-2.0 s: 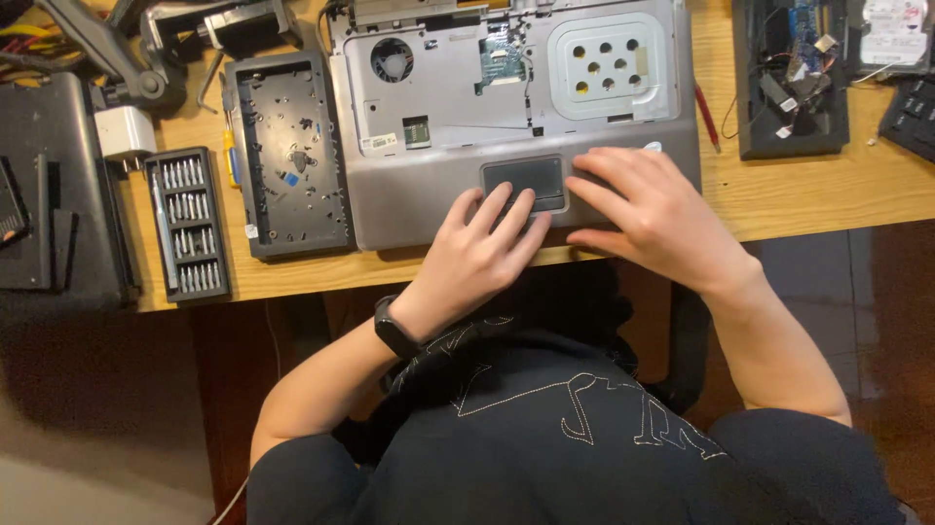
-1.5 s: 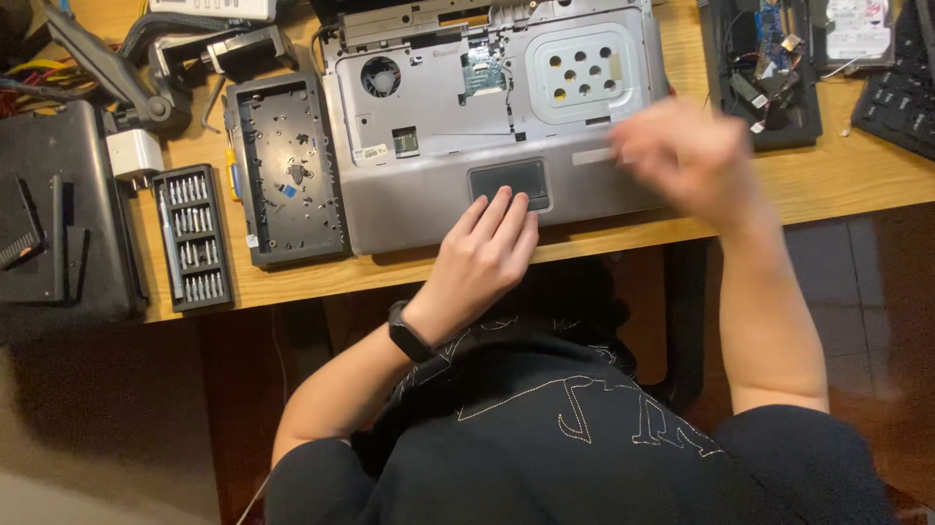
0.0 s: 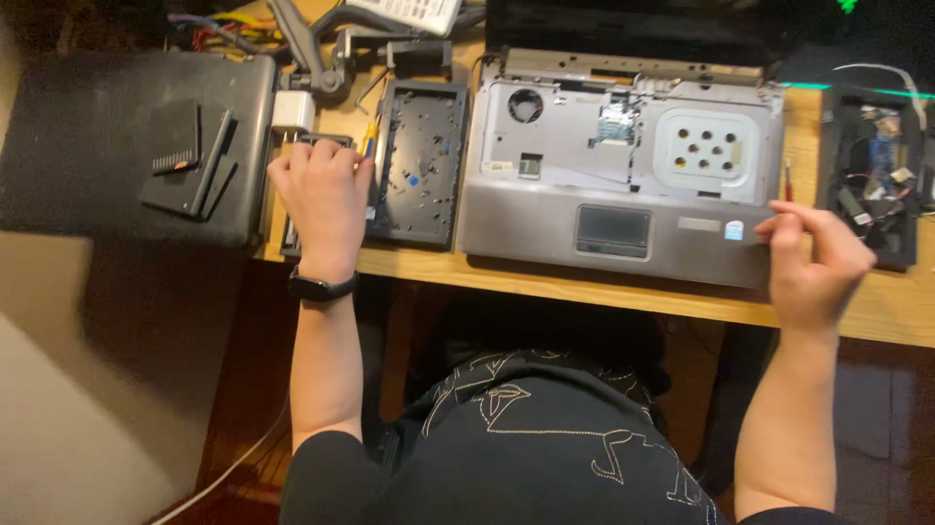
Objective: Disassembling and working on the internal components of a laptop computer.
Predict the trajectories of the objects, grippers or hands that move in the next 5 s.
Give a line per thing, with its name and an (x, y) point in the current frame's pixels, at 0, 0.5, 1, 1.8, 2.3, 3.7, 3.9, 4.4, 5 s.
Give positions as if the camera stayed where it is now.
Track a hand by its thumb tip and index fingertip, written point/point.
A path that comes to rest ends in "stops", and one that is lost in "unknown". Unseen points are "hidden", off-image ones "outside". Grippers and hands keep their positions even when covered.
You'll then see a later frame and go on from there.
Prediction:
yellow and blue screwdriver: (371, 137) (308, 144) (738, 261) (834, 165) (867, 81) hidden hidden hidden hidden
left hand: (370, 160)/(361, 160) (317, 165)/(307, 148) (671, 290)/(698, 249) (679, 279)/(698, 248) (683, 273)/(697, 232) (674, 115)/(668, 44) (670, 116)/(668, 46) (629, 242)/(685, 207) (634, 245)/(685, 202)
right hand: (798, 219)/(779, 212) (762, 227)/(749, 219) (749, 255)/(734, 253) (846, 155)/(827, 162) (880, 68)/(851, 81) outside outside (715, 94)/(718, 97) (699, 163)/(701, 166)

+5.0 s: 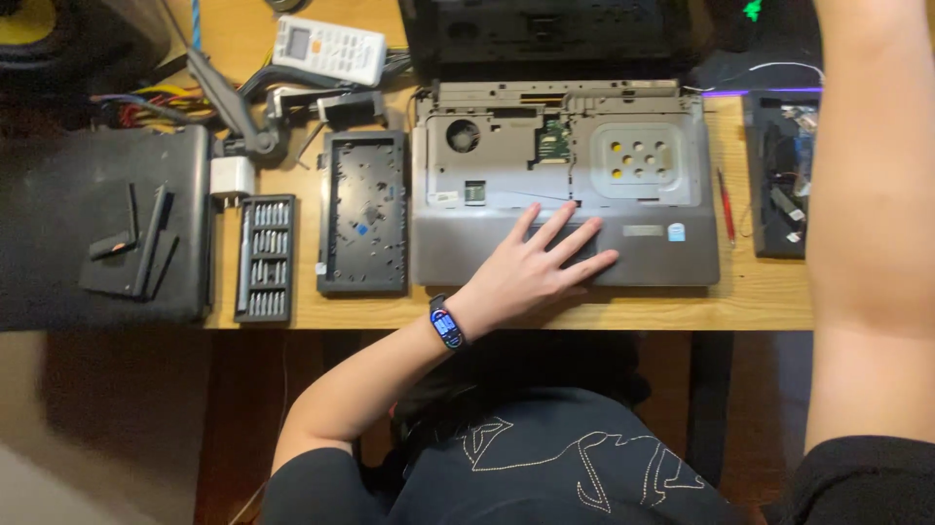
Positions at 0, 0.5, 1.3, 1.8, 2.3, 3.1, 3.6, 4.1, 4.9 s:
yellow and blue screwdriver: hidden hidden hidden (483, 99) hidden hidden hidden (496, 262) (516, 273)
left hand: (577, 289)/(614, 247) (513, 312)/(513, 252) (514, 323)/(509, 268) (516, 320)/(510, 268) (512, 319)/(507, 269) (494, 313)/(485, 291) (455, 306)/(443, 277) (456, 306)/(441, 277) (455, 298)/(434, 280)
right hand: (625, 207)/(628, 207) (593, 17)/(597, 26) (428, 152)/(434, 144) (472, 80)/(479, 88) (420, 154)/(431, 153) (444, 210)/(461, 211) (461, 288)/(462, 278) (494, 265)/(491, 265) (510, 274)/(509, 274)

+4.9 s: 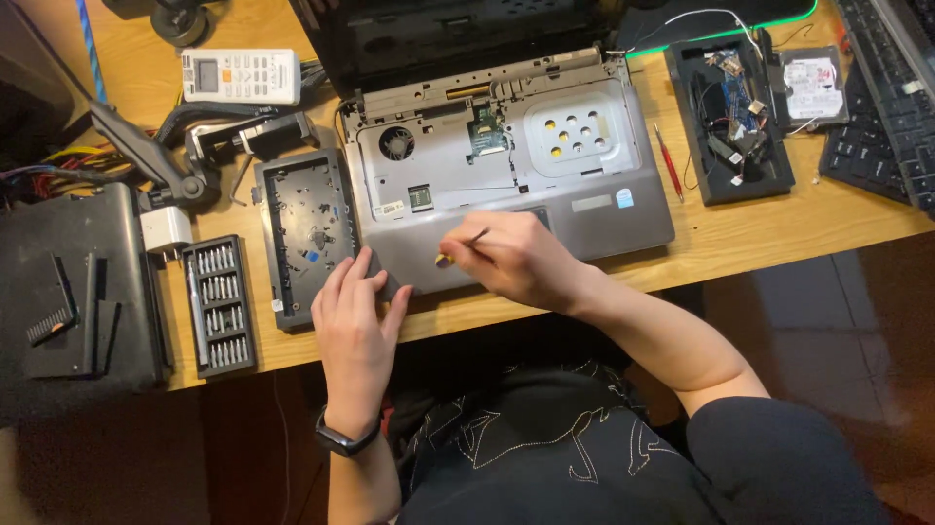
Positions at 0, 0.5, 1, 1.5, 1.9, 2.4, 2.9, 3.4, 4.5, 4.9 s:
yellow and blue screwdriver: (453, 254) (501, 265) (604, 233) (664, 176) (667, 107) (630, 59) (484, 92) (390, 118) (801, 63) (774, 74)
left hand: (405, 291)/(379, 277) (411, 297)/(384, 265) (412, 298)/(382, 264) (413, 294)/(381, 263) (407, 287)/(380, 263) (483, 298)/(481, 267) (497, 286)/(496, 264) (497, 289)/(498, 267) (492, 285)/(498, 255) (452, 288)/(455, 257)
right hand: (447, 255)/(447, 256) (495, 265)/(495, 264) (599, 226)/(594, 231) (678, 155)/(659, 170) (669, 87)/(648, 106) (633, 39)/(621, 58) (489, 65)/(488, 73) (383, 102)/(390, 106) (794, 87)/(793, 62) (767, 116)/(779, 91)

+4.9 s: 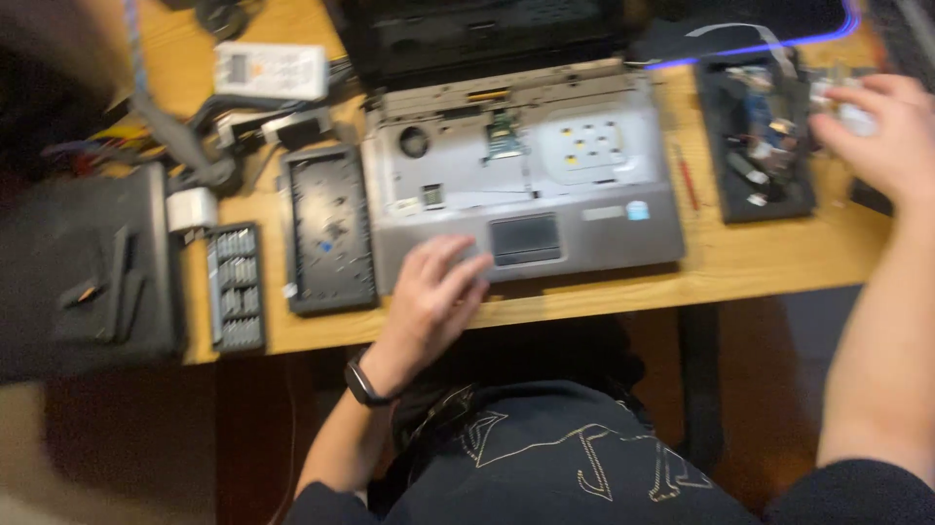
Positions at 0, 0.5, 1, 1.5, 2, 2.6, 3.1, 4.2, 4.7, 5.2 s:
yellow and blue screwdriver: (832, 88) (785, 105) (785, 105) (785, 105) (785, 105) hidden hidden hidden hidden (803, 74)
laptop display cable with silver connector: hidden (372, 110) (381, 112) (431, 162) (439, 155) (447, 123) (462, 115) (455, 115) stops
left hand: (477, 283)/(481, 253) (363, 120)/(352, 131) (365, 103)/(352, 109) (393, 123)/(398, 130) (419, 147)/(414, 143) (436, 135)/(425, 132) (439, 134)/(436, 118) (436, 167)/(454, 126) stops
right hand: (820, 131)/(836, 104) (614, 124)/(606, 104) (539, 169)/(523, 152) (489, 186)/(474, 170) (492, 168)/(467, 144) (466, 118)/(461, 105) (470, 119)/(469, 109) (492, 103)/(491, 96) (770, 70)/(766, 77) (807, 89)/(816, 92)

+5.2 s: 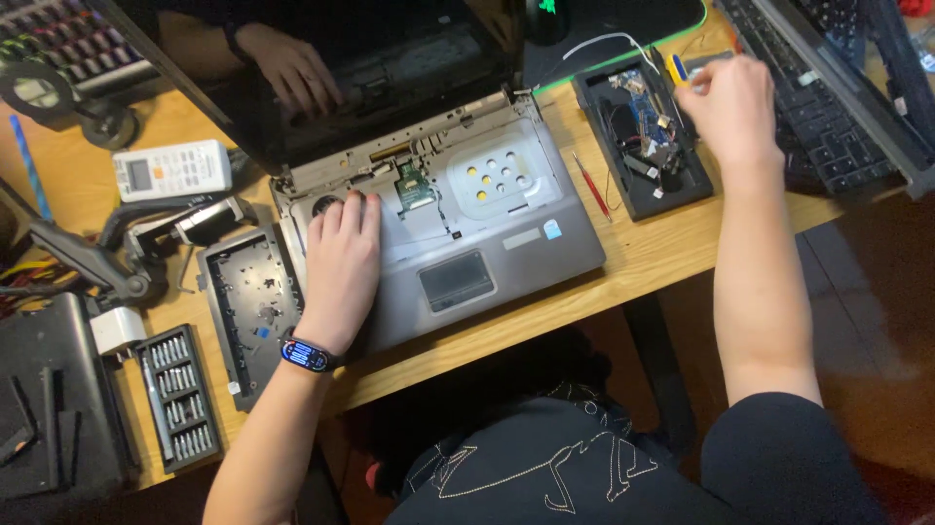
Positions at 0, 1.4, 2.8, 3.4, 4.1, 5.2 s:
yellow and blue screwdriver: (679, 76) (451, 94) (389, 166) (395, 174) (400, 166) (385, 169)
laptop display cable with silver connector: (365, 175) (365, 175) (360, 199) stops
left hand: (366, 234)/(368, 192) (382, 246)/(378, 213) (385, 258)/(375, 216) stops
right hand: (688, 84)/(696, 85) (450, 102)/(462, 89) (398, 184)/(394, 184) (408, 193)/(401, 185) (418, 188)/(406, 183) (402, 191)/(389, 186)

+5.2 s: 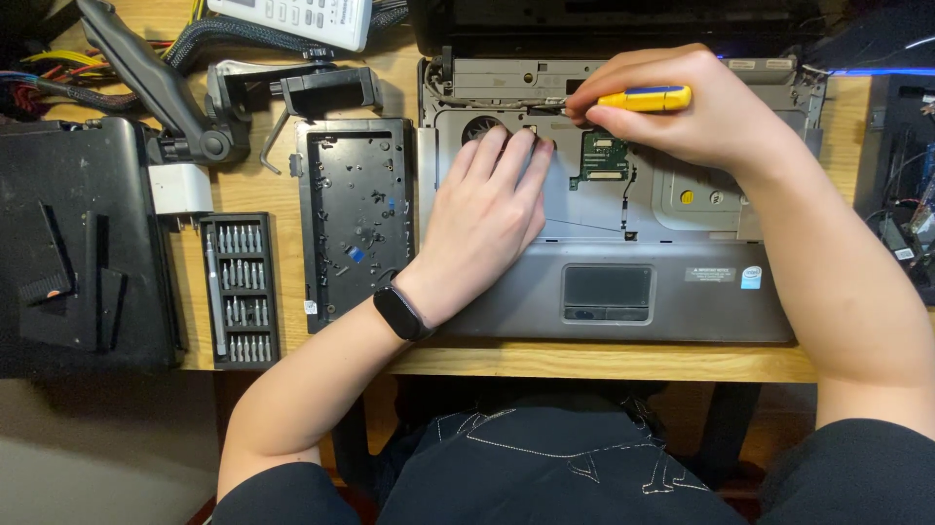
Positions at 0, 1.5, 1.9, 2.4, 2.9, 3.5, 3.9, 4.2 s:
yellow and blue screwdriver: (619, 101) (680, 97) (667, 104) (655, 102) (683, 97) (669, 102) (681, 108) (689, 94)
left hand: (532, 197)/(543, 142) (534, 185)/(562, 134) stops
right hand: (596, 120)/(578, 104) (650, 109)/(634, 105) (637, 115)/(619, 107) (624, 117)/(608, 107) (651, 114)/(640, 116) (637, 113)/(628, 112) (646, 121)/(630, 126) (656, 98)/(645, 108)

